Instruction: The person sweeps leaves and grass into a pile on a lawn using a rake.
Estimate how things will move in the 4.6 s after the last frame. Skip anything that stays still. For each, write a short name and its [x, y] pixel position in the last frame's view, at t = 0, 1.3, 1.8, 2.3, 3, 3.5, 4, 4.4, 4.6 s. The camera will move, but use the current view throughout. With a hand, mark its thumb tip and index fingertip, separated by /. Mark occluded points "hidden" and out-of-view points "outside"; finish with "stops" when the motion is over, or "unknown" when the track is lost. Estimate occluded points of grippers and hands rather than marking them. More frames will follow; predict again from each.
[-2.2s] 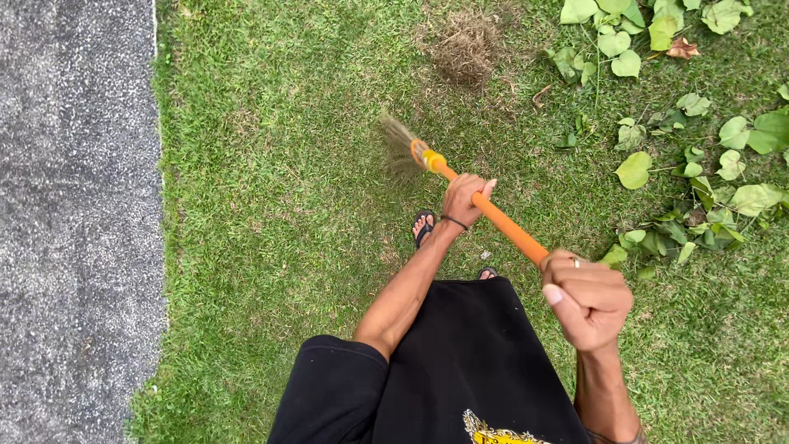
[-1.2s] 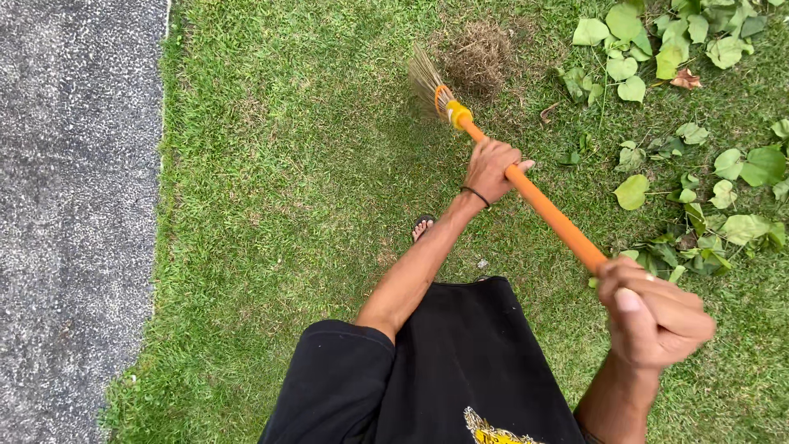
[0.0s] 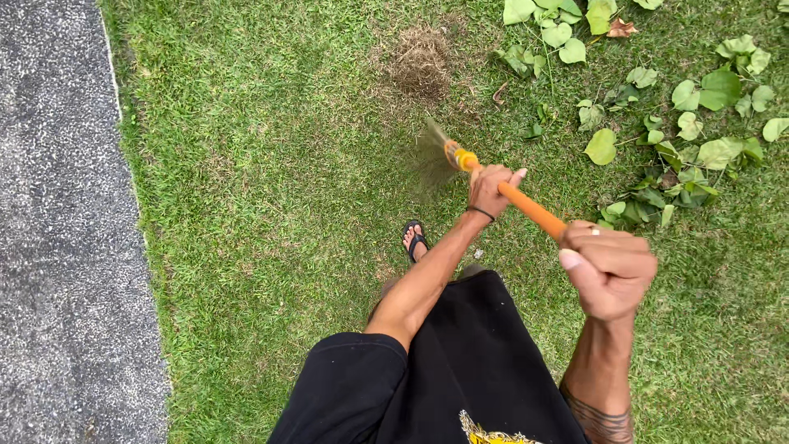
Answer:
orange-handled rake broom: [508, 191] [465, 261] [410, 158] [419, 163] [444, 167] [417, 93] [488, 198] [469, 107] [488, 156]
left hand: [524, 175]/[510, 193] [458, 288]/[440, 293] [360, 220]/[337, 214] [383, 162]/[358, 166] [383, 134]/[372, 140] [380, 146]/[350, 134] [465, 206]/[439, 192] [481, 224]/[445, 204] [468, 203]/[426, 194]
right hand: [573, 255]/[590, 291] [460, 244]/[467, 243] [400, 148]/[408, 155] [417, 165]/[421, 166] [427, 173]/[443, 170] [404, 95]/[406, 105] [479, 194]/[477, 205] [437, 107]/[439, 116] [458, 156]/[461, 164]

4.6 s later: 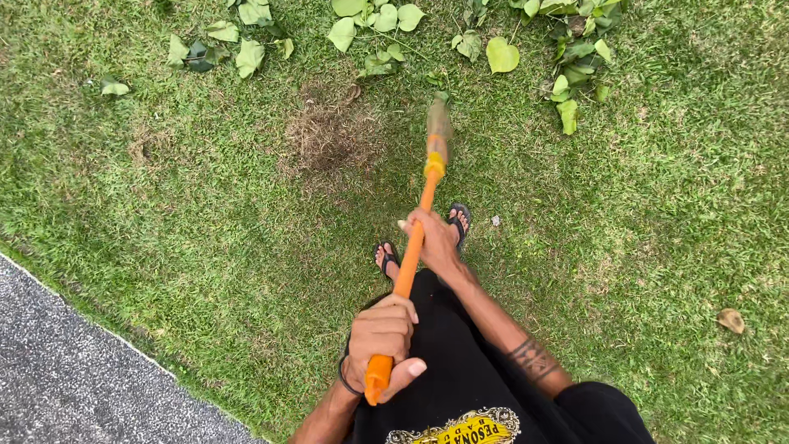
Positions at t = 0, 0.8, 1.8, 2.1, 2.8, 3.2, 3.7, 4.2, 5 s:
orange-handled rake broom: [417, 234] [439, 217] [538, 170] [583, 173] [586, 161] [543, 139] [603, 145] [529, 37] outside
bunch of green leaves: [571, 43] [571, 43] [571, 43] [571, 43] [591, 14] [592, 10] outside outside outside
left hand: [426, 355]/[395, 361] [482, 333]/[446, 346] [620, 265]/[570, 275] [594, 210]/[569, 216] [644, 254]/[598, 257] [598, 210]/[564, 213] [632, 204]/[593, 214] [595, 72]/[557, 88] outside
right hand: [402, 225]/[409, 228] [412, 215]/[419, 214] [490, 177]/[497, 181] [552, 170]/[557, 174] [538, 161]/[543, 165] [505, 138]/[512, 143] [556, 151]/[565, 157] [487, 63]/[494, 63] [482, 5]/[489, 7]

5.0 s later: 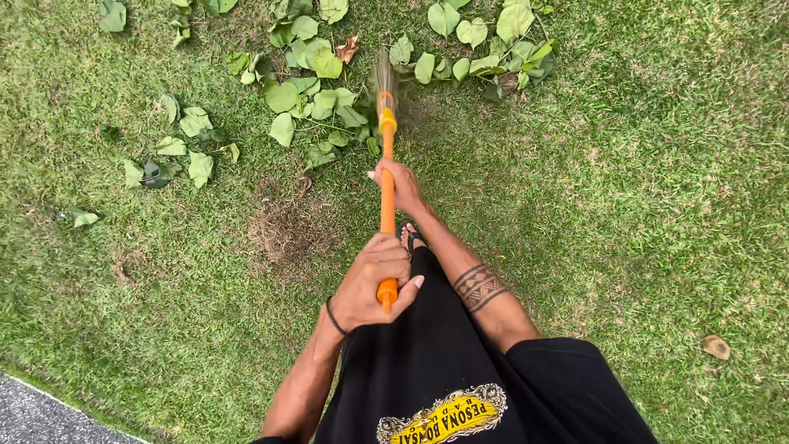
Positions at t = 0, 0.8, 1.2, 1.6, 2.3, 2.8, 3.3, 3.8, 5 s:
orange-handled rake broom: [387, 185] [552, 146] [483, 119] [491, 125] [472, 117] [517, 132] [469, 138] [509, 105] [451, 52]
bunch of green leaves: [376, 92] [414, 35] [418, 17] outside [398, 18] outside [401, 4] outside outside
left hand: [423, 279]/[395, 290] [566, 222]/[541, 233] [544, 192]/[519, 205] [622, 229]/[586, 251] [561, 182]/[534, 196] [566, 201]/[537, 227] [592, 221]/[555, 247] [558, 149]/[535, 167] [530, 92]/[506, 114]
right hand: [375, 177]/[381, 179] [530, 144]/[534, 149] [460, 122]/[462, 126] [453, 133]/[460, 132] [443, 128]/[448, 126] [487, 142]/[495, 143] [435, 155]/[443, 152] [483, 117]/[486, 117] [424, 84]/[428, 82]

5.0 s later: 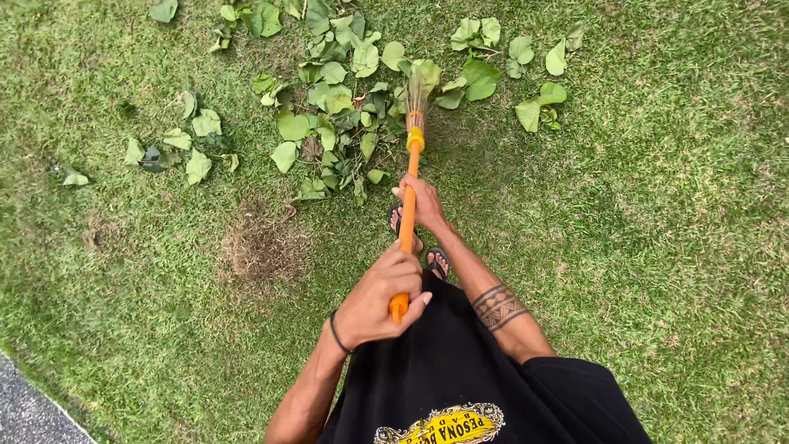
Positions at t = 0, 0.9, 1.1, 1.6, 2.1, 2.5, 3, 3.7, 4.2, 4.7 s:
orange-handled rake broom: [409, 197] [376, 155] [380, 192] [363, 190] [392, 156] [517, 156] [454, 105] [475, 91] [525, 77] [535, 52]
bunch of green leaves: [351, 109] [308, 70] [302, 62] [323, 80] [320, 45] [335, 27] [352, 17] [361, 19] [377, 9] [377, 9]
left hand: [431, 296]/[408, 305] [383, 242]/[356, 254] [333, 302]/[319, 308] [362, 254]/[338, 274] [377, 249]/[351, 259] [496, 202]/[473, 207] [482, 172]/[458, 177] [497, 124]/[472, 139] [586, 136]/[548, 146] [564, 96]/[545, 100]
right hand: [397, 194]/[401, 193] [373, 157]/[378, 158] [383, 199]/[389, 196] [361, 190]/[367, 193] [387, 160]/[398, 166] [511, 163]/[510, 171] [439, 111]/[443, 116] [460, 102]/[463, 106] [499, 96]/[501, 102] [514, 67]/[514, 70]

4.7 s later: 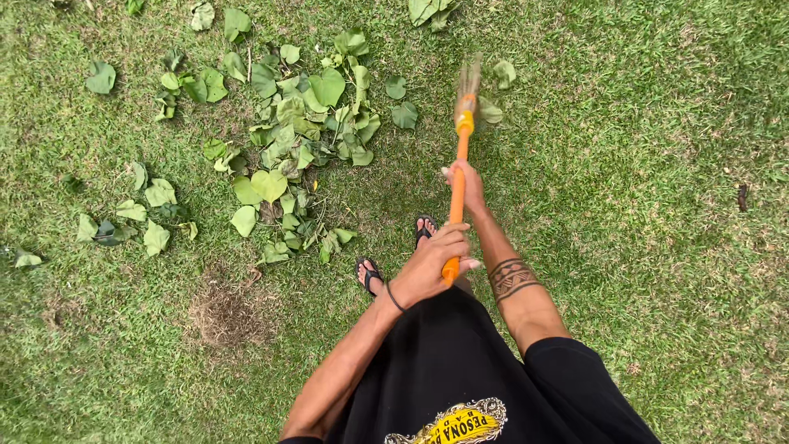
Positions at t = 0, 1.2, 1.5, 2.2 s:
orange-handled rake broom: [459, 181] [425, 202] [380, 225] [290, 301]
bunch of green leaves: [302, 138] [302, 138] [304, 141] [193, 211]
left hand: [477, 263]/[461, 264] [418, 311]/[396, 317] [396, 306]/[372, 325] [212, 407]/[216, 428]
right hand: [448, 171]/[449, 173] [407, 196]/[417, 198] [369, 219]/[375, 221] [309, 286]/[310, 279]

